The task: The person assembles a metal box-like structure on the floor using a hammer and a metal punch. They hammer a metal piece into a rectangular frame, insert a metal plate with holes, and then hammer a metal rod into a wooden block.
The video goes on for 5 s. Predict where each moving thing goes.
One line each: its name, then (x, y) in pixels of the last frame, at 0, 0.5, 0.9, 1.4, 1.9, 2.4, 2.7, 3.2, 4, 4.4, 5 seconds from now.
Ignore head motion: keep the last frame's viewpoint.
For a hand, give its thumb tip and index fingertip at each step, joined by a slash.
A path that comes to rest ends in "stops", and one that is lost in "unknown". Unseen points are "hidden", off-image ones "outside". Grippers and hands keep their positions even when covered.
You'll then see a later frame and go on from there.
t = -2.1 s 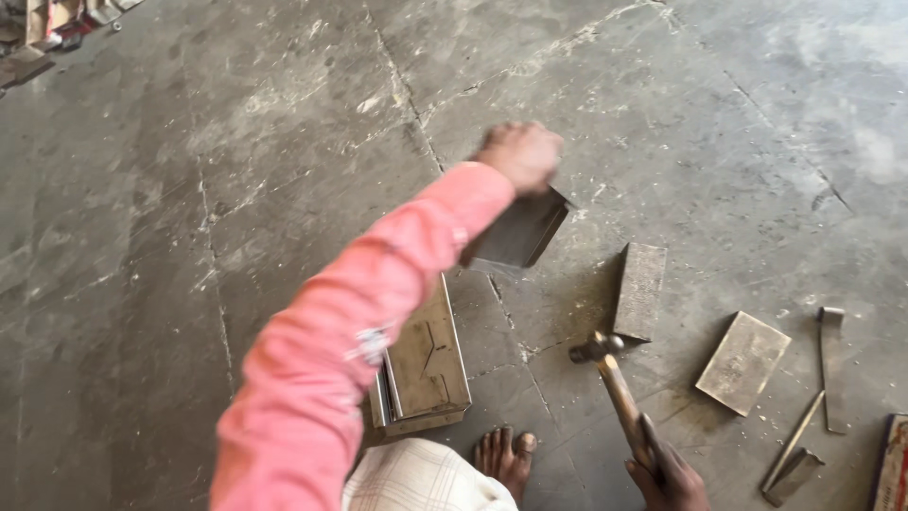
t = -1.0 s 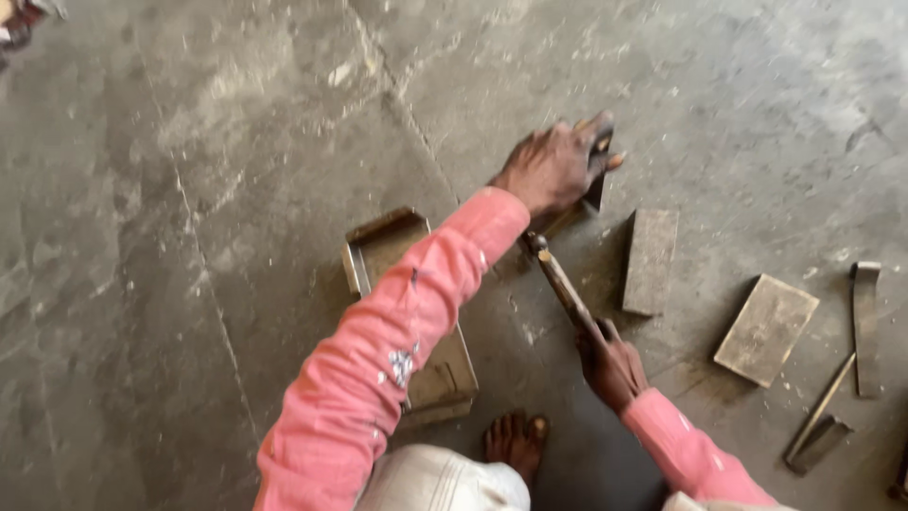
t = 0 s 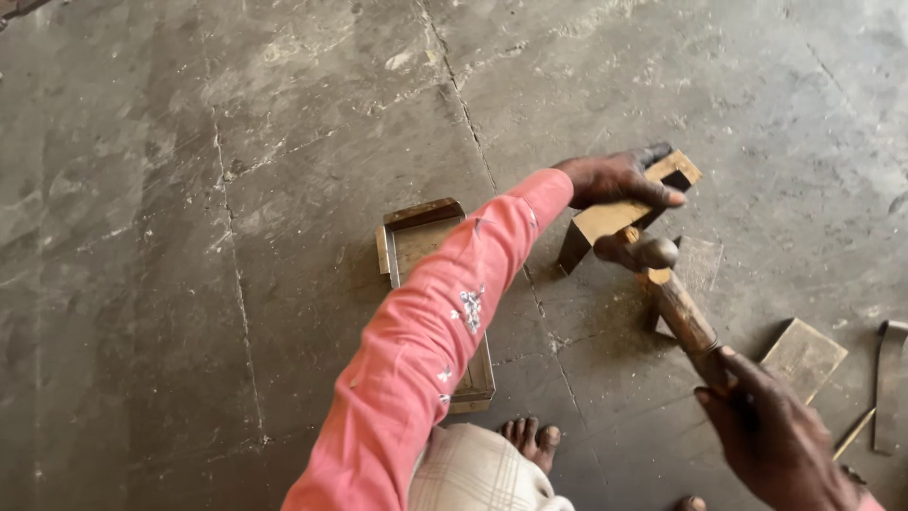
shallow rectangular sheet-metal tray: (624, 213) (603, 246) (611, 251) (612, 271) (563, 306) (566, 299) (566, 304) (563, 296) (560, 274) (600, 267) (615, 270)
ball-peen hammer with wooden handle: (681, 312) (663, 435) (742, 382) (752, 296) (764, 294) (661, 244) (660, 248) (678, 443) (672, 427) (643, 401) (642, 407)
left hand: (674, 206)/(661, 150) (565, 244)/(594, 213) (588, 215)/(592, 212) (596, 234)/(598, 230) (579, 238)/(586, 211) (577, 260)/(585, 212) (578, 262)/(585, 214) (538, 242)/(520, 217) (552, 264)/(548, 241) (624, 265)/(621, 209) (645, 269)/(642, 218)
right hand: (703, 407)/(731, 358) (666, 470)/(698, 442) (759, 465)/(773, 413) (799, 380)/(776, 307) (783, 371)/(791, 307) (710, 294)/(670, 248) (708, 298)/(673, 258) (692, 501)/(712, 460) (689, 492)/(705, 450) (673, 462)/(666, 417) (663, 465)/(659, 422)

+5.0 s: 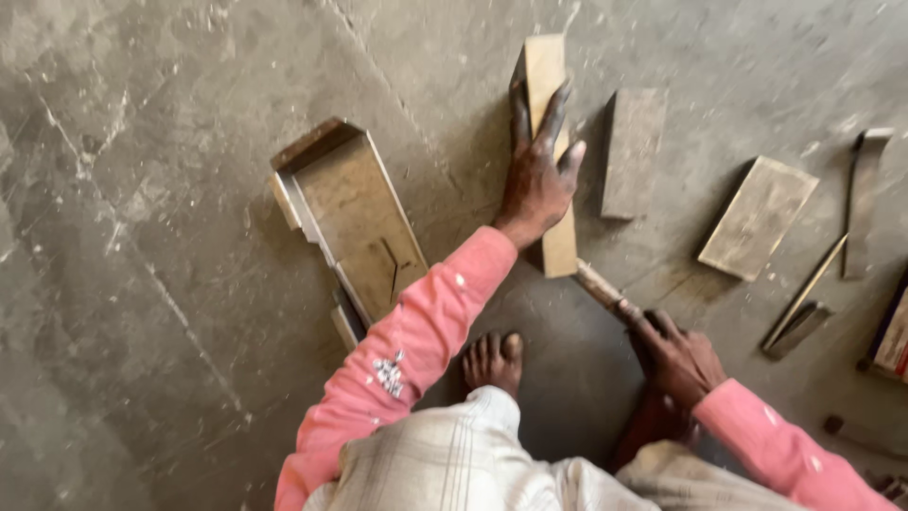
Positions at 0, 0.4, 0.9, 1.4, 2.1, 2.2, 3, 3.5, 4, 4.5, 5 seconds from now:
shallow rectangular sheet-metal tray: (548, 156) (534, 146) (501, 170) (506, 170) (504, 176) (502, 178) (535, 187) (522, 176) (514, 182) (573, 158) (573, 158)
ball-peen hammer with wooden handle: (607, 295) (605, 282) (659, 332) (662, 323) (653, 316) stops
thick narrow steel block: (633, 153) (633, 153) (633, 153) (633, 153) (633, 153) (631, 140) (790, 253) stops
flat wide steel block: (758, 219) (758, 219) (758, 219) (758, 219) (758, 219) (758, 219) (874, 243) (853, 242) stops
metal lock plate with holes: hidden hidden hidden hidden hidden hidden outside outside outside outside (587, 269)
left hand: (585, 145)/(568, 79) (551, 143)/(534, 80) (463, 169)/(433, 129) (474, 170)/(445, 136) (468, 176)/(451, 143) (468, 176)/(448, 139) (499, 180)/(482, 144) (502, 175)/(481, 142) (494, 181)/(470, 148) (637, 216)/(636, 169) (557, 325)/(587, 230)
right hand: (636, 346)/(627, 307) (630, 331)/(626, 298) (666, 376)/(679, 345) (667, 369)/(675, 350) (621, 234)/(669, 178) (589, 197)/(632, 126) (788, 291)/(826, 247) outside outside outside (590, 309)/(597, 276)

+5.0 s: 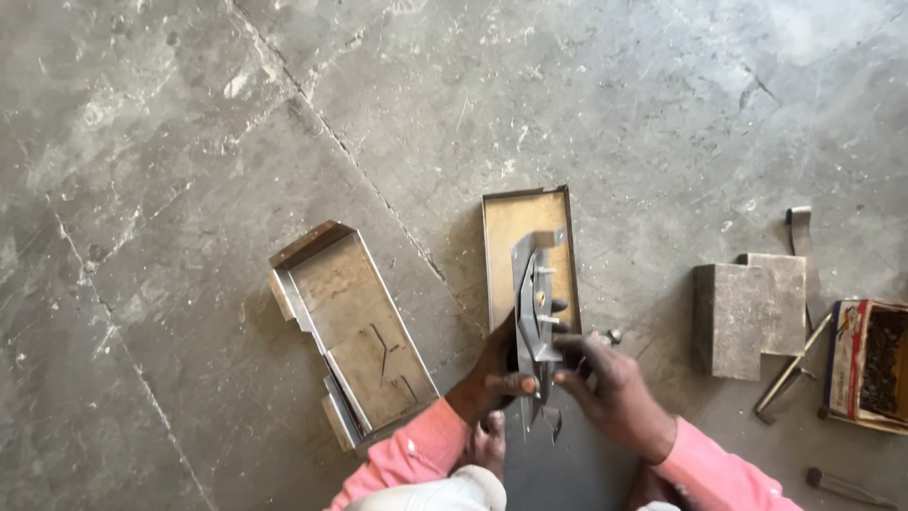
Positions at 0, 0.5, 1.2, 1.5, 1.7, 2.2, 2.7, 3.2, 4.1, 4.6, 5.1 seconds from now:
metal lock plate with holes: (538, 324) (544, 314) (553, 331) (548, 328) (551, 326) (547, 322) (532, 305) (520, 265) (515, 256) (511, 250) (508, 251)
left hand: (533, 386)/(552, 301) (563, 419)/(543, 293) (553, 432)/(552, 302) (556, 430)/(550, 306) (561, 431)/(540, 302) (552, 425)/(547, 309) (518, 321)/(483, 281) (488, 293)/(484, 267) (489, 221)/(490, 215) stops
right hand: (564, 372)/(566, 341) (564, 378)/(564, 368) (562, 384)/(564, 375) (560, 386)/(557, 374) (556, 392)/(553, 384) (555, 392)/(550, 380) (586, 334)/(577, 314) (566, 276)/(571, 262) (570, 331)/(573, 317) stops

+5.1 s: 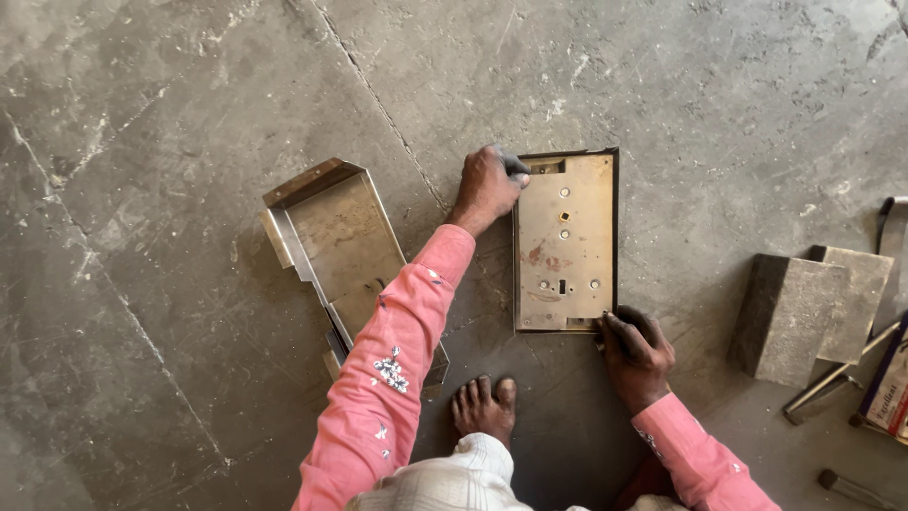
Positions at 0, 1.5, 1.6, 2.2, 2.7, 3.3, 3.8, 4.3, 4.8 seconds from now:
right hand: (602, 319)/(610, 312) (603, 322)/(611, 315) (603, 321)/(611, 314) (661, 391)/(657, 356) outside outside outside outside outside

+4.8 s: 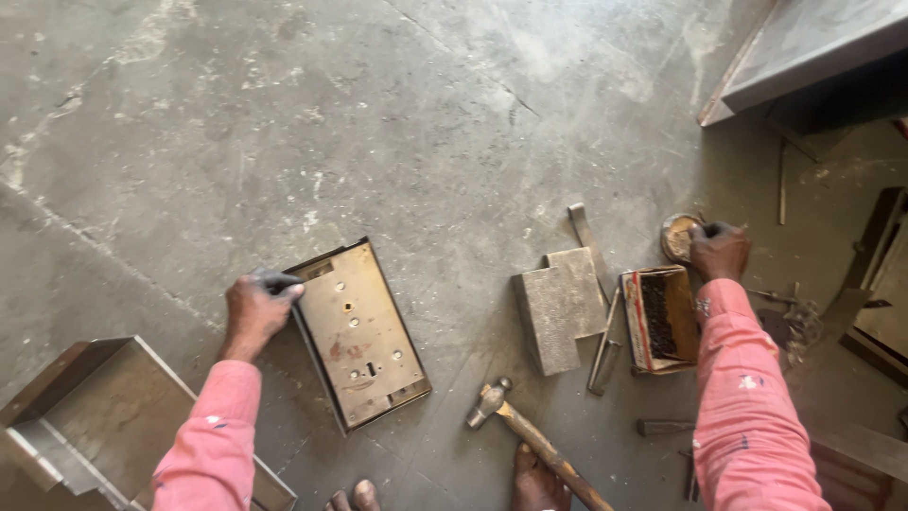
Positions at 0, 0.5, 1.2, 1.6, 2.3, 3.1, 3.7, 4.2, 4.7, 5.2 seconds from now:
metal lock plate with holes: (357, 335) (376, 328) (359, 336) (356, 336) (370, 335) (376, 323) (375, 321) (371, 322) (199, 321) (95, 358)
thin pointed scriber: (704, 231) (563, 241) (288, 260) (292, 263) (310, 285) (393, 393) (393, 391) (453, 377) (659, 300) (725, 271)
left hand: (300, 288)/(295, 280) (305, 285)/(302, 278) (293, 286)/(295, 280) (291, 287)/(295, 278) (301, 280)/(287, 277) (302, 281)/(300, 279) (303, 281)/(301, 279) (298, 285)/(299, 278) (97, 376)/(102, 366) (371, 477)/(356, 481)

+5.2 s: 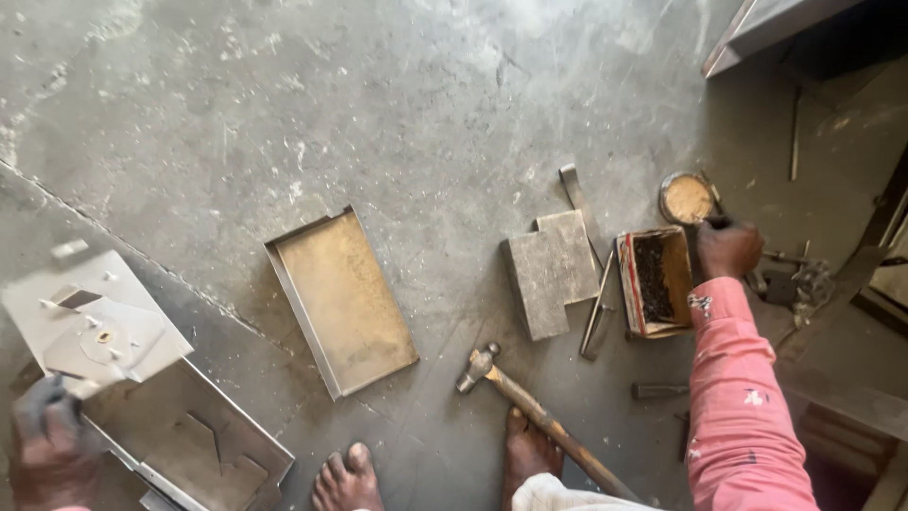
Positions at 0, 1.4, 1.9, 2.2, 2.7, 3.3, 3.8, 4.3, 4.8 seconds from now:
ball-peen hammer with wooden handle: (542, 420) (542, 420) (542, 420) (510, 383) (522, 390) (476, 379) (498, 335) (471, 331) (508, 290)
metal lock plate with holes: (96, 321) (143, 297) stops
short steel punch: (660, 390) (663, 379) (472, 421) (374, 354) (380, 331) (396, 348) (270, 236) (276, 230) (282, 228)
left hand: (366, 433)/(353, 436) (366, 365)/(377, 348) (464, 454)/(469, 416) (397, 364)/(392, 361) (390, 339)/(378, 327) (387, 351)/(393, 336) (291, 229)/(275, 226) (296, 226)/(278, 221) (300, 228)/(284, 216)
right hand: (704, 213)/(719, 211) (629, 378)/(658, 385) (489, 450)/(482, 437) (511, 404)/(520, 379) (540, 439)/(535, 415) (502, 414)/(502, 381) (495, 383)/(508, 359) (475, 382)/(480, 344) (449, 335)/(454, 309)

